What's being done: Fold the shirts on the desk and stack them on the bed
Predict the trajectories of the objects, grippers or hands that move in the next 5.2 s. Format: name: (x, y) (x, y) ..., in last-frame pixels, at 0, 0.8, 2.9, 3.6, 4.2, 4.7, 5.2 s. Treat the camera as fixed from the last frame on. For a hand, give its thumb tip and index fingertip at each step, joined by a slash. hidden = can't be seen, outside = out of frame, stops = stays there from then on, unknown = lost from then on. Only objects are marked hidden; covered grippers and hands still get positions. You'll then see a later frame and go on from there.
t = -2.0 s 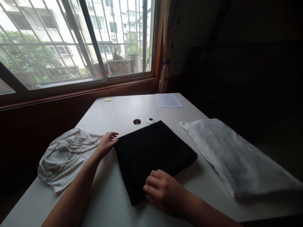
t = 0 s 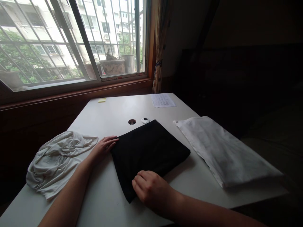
black folded shirt: (147, 154) (145, 137) (145, 163) (149, 166) (148, 165) (149, 165) (159, 166)
left hand: (115, 144)/(119, 140) (124, 160)/(122, 136) (87, 126)/(93, 129) (133, 135)/(135, 127) (123, 136)/(119, 127) (127, 136)/(116, 128) (136, 130)/(126, 124)

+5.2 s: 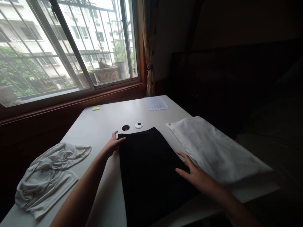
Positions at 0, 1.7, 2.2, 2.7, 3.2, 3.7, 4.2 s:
black folded shirt: (152, 172) (214, 143) (218, 145) (217, 146) (214, 147) stops
left hand: (128, 137)/(119, 131) (212, 175)/(216, 164) (226, 178)/(218, 176) (231, 193)/(228, 186) (224, 216)/(224, 185) (109, 159)/(110, 147) (55, 168)/(52, 162)
right hand: (177, 166)/(177, 152) (248, 148)/(248, 143) (252, 147)/(254, 143) (254, 152)/(256, 147) (215, 148)/(209, 140) (214, 151)/(207, 146) (174, 162)/(167, 158)

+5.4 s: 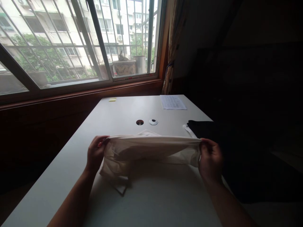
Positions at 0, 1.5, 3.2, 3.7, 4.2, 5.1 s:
loose white T-shirt: (149, 153) (140, 158) (133, 147) (137, 151) (145, 150) (140, 147)
left hand: (109, 140)/(109, 139) (114, 141)/(114, 144) (83, 138)/(82, 136) unknown
right hand: (200, 143)/(200, 140) (157, 168)/(151, 159) (182, 153)/(178, 148) (203, 149)/(205, 146) (211, 145)/(210, 142) (148, 120)/(147, 120)

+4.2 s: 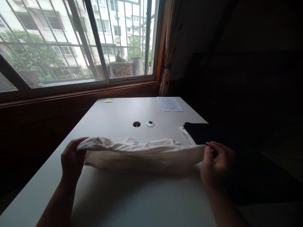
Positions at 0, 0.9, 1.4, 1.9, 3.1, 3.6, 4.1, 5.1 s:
loose white T-shirt: (142, 156) (144, 152) (158, 149) (158, 159) (151, 154) (147, 160) (147, 158) (141, 170)
left hand: (89, 144)/(88, 139) (120, 158)/(114, 139) (125, 161)/(126, 157) (107, 149)/(107, 147) (107, 158)/(113, 158) (112, 163)/(112, 162) (113, 159)/(117, 156) (106, 152)/(106, 147)
right hand: (207, 148)/(207, 144) (145, 122)/(144, 123) unknown

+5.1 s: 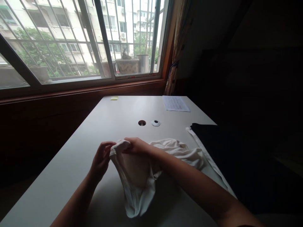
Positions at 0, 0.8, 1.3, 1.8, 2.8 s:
loose white T-shirt: (147, 169) (154, 159) (141, 162) (143, 169) (140, 159)
left hand: (113, 150)/(113, 144) (133, 148)/(129, 138) unknown
right hand: (123, 152)/(123, 147) (147, 113)/(150, 117) (226, 190)/(197, 175) (179, 139)/(180, 138) (180, 112)/(182, 106)

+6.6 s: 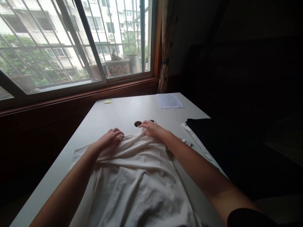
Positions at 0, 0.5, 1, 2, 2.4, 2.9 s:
loose white T-shirt: (138, 178) (139, 178) (138, 173) (139, 169) (138, 168) (137, 173)
left hand: (117, 139)/(123, 136) (112, 143)/(118, 144) (116, 133)/(115, 134) (117, 119)/(116, 120) (114, 117)/(114, 116) (126, 117)/(125, 115)
right hand: (147, 131)/(139, 128) (148, 136)/(147, 136) (145, 125)/(147, 125) (147, 116)/(147, 116) (145, 121)/(145, 117) (133, 125)/(133, 117)

